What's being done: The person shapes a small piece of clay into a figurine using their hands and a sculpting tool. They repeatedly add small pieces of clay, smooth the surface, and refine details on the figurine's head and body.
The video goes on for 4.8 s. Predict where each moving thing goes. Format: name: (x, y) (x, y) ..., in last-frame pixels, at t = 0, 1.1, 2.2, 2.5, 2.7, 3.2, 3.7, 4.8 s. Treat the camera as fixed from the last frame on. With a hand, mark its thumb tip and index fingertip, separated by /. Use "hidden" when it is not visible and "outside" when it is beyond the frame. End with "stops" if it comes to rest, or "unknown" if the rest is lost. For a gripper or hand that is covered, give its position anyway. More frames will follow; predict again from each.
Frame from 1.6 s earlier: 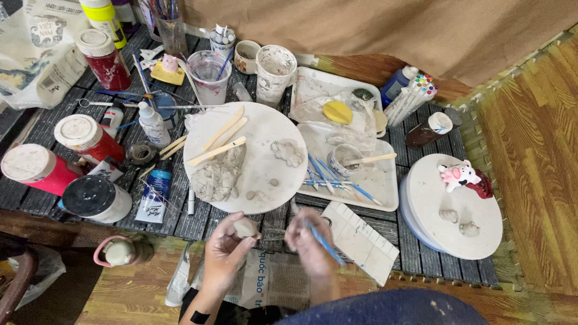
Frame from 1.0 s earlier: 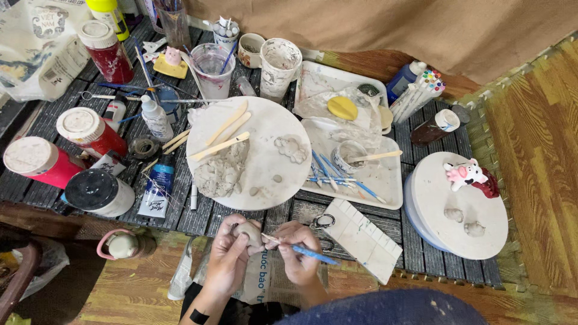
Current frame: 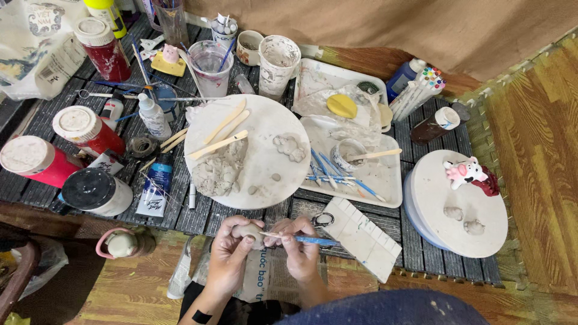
gray clay figurine: (249, 236) (248, 236) (233, 223) (221, 223) (210, 222) (199, 226) (251, 231) (270, 221)
blue-handled sculpting tool: (303, 238) (301, 236) (268, 164) stops
thin dark blue paintbrush: (191, 58) (191, 58) hidden hidden hidden hidden (395, 160) (326, 218)
left hand: (251, 238)/(249, 223) (252, 239)/(248, 223) (231, 223)/(231, 206) (218, 223)/(219, 206) (206, 223)/(206, 207) (199, 229)/(197, 211) (248, 231)/(253, 215) (270, 227)/(270, 205)
right hand: (285, 233)/(284, 234) (282, 233)/(283, 232) (289, 135)/(293, 129) (263, 102)/(263, 93) (233, 87)/(233, 77) (209, 40)/(210, 35) (419, 161)/(413, 164) (364, 216)/(353, 216)

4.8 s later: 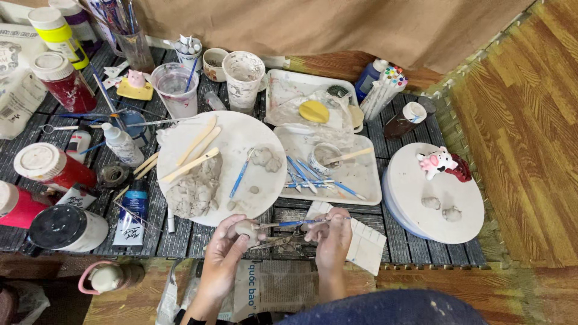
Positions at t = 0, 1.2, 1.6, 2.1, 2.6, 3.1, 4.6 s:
gray clay figurine: (247, 232) (209, 228) (200, 231) (203, 228) (220, 228) (239, 227) (242, 230)
thin dark blue paintbrush: (303, 222) (275, 174) (361, 160) (347, 172) stops
small gray clay piece: (255, 190) (255, 190) (255, 190) (255, 190) (259, 197) (253, 221) (255, 226)
left hand: (248, 238)/(245, 217) (207, 232)/(205, 214) (195, 234)/(192, 216) (200, 232)/(197, 214) (219, 233)/(216, 213) (239, 234)/(236, 213) (244, 237)/(243, 216)
right hand: (340, 216)/(329, 217) (298, 193)/(295, 187) (373, 166)/(370, 164) (340, 185)/(374, 181) (258, 201)/(261, 190) (256, 228)/(258, 217) (257, 233)/(255, 220)

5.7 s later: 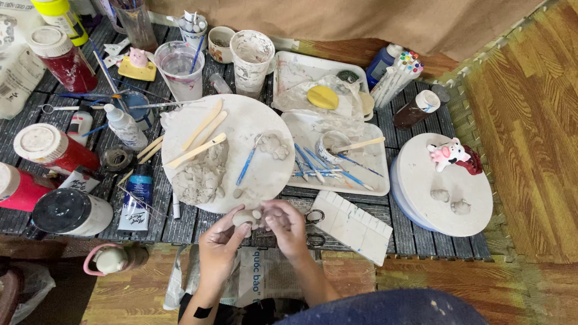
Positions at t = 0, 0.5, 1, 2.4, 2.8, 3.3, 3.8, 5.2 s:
small gray clay piece: (256, 214) (260, 215) (257, 214) (260, 220) (255, 219) (257, 215) (263, 224) (266, 216)
left hand: (247, 227)/(242, 206) (249, 229)/(243, 209) (249, 228)/(245, 207) (252, 234)/(248, 213) (247, 230)/(244, 210) (249, 227)/(245, 206) (253, 232)/(253, 213) (256, 229)/(252, 209)
right hand: (266, 217)/(264, 206) (267, 217)/(265, 206) (262, 216)/(259, 210) (275, 217)/(263, 212) (268, 219)/(259, 207) (268, 222)/(262, 207) (266, 231)/(264, 215) (273, 216)/(268, 206)

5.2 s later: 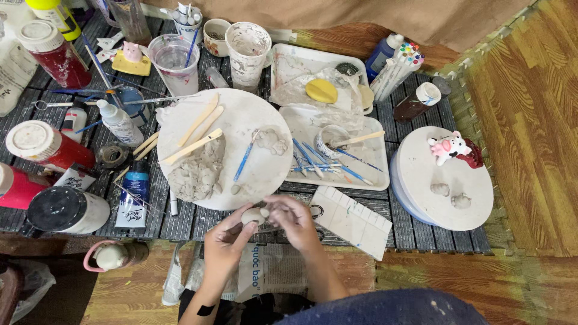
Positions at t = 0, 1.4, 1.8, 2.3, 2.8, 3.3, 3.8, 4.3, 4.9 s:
small gray clay piece: (265, 212) (265, 214) (260, 210) (259, 208) (261, 206) (255, 205) (260, 208) (257, 206) (271, 201)
left hand: (254, 226)/(250, 205) (251, 226)/(249, 208) (251, 224)/(246, 205) (253, 226)/(242, 208) (253, 225)/(243, 208) (247, 220)/(239, 203) (251, 223)/(244, 206) (248, 221)/(240, 202) (265, 231)/(252, 197)

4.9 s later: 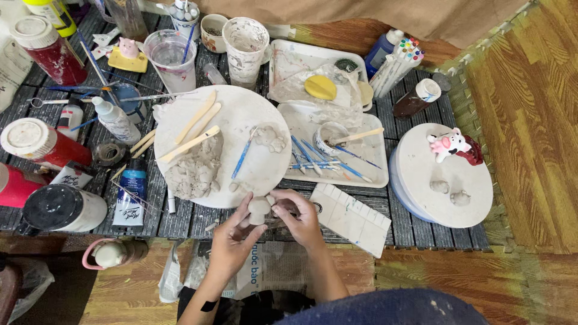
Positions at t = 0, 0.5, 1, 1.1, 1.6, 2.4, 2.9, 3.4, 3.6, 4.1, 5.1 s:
gray clay figurine: (258, 209) (265, 219) (264, 220) (266, 220) (267, 221) (268, 216) (265, 213) (257, 210) (262, 209) (268, 177) (265, 180)
small gray clay piece: (270, 200) (277, 212) (278, 213) (279, 215) (281, 216) (279, 209) (277, 206) (269, 201) (271, 199) hidden hidden
left hand: (263, 230)/(250, 195) (268, 239)/(260, 201) (267, 240)/(262, 202) (267, 242)/(263, 205) (268, 243)/(264, 204) (269, 232)/(264, 202) (263, 228)/(259, 202) (263, 229)/(251, 192) (267, 226)/(256, 196) (236, 198)/(226, 184) (241, 211)/(229, 195)
right hand: (276, 208)/(273, 196) (282, 217)/(279, 207) (281, 221)/(278, 208) (281, 220)/(280, 208) (284, 220)/(283, 210) (284, 210)/(281, 204) (281, 211)/(278, 202) (278, 209)/(273, 191) (268, 216)/(266, 195) (267, 184)/(268, 164) (256, 189)/(271, 159)

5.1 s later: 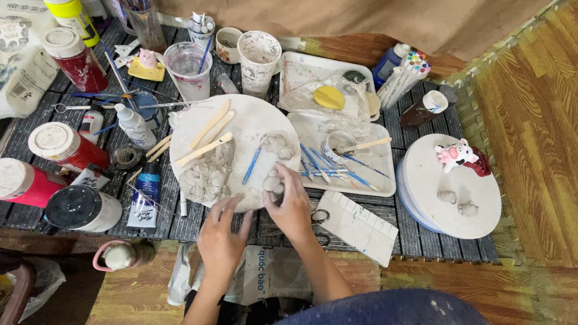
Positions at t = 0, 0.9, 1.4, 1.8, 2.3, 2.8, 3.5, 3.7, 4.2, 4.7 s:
gray clay figurine: (274, 184) (234, 213) (236, 217) (240, 219) stops
blue-handled sculpting tool: (253, 162) (249, 168) (296, 211) (288, 216) (286, 212) (290, 213) (290, 211) (293, 210) (295, 209) (290, 213)
left hand: (249, 214)/(238, 197) (242, 219)/(233, 202) (244, 221)/(235, 206) (248, 224)/(239, 210) stops
right hand: (264, 192)/(279, 163) (259, 169)/(249, 160) (294, 208)/(289, 209) (286, 215)/(279, 214) (286, 210)/(279, 211) (291, 210)/(282, 210) (293, 207)/(284, 209) (293, 207)/(284, 208) (296, 205)/(286, 207) (293, 211)/(283, 213)

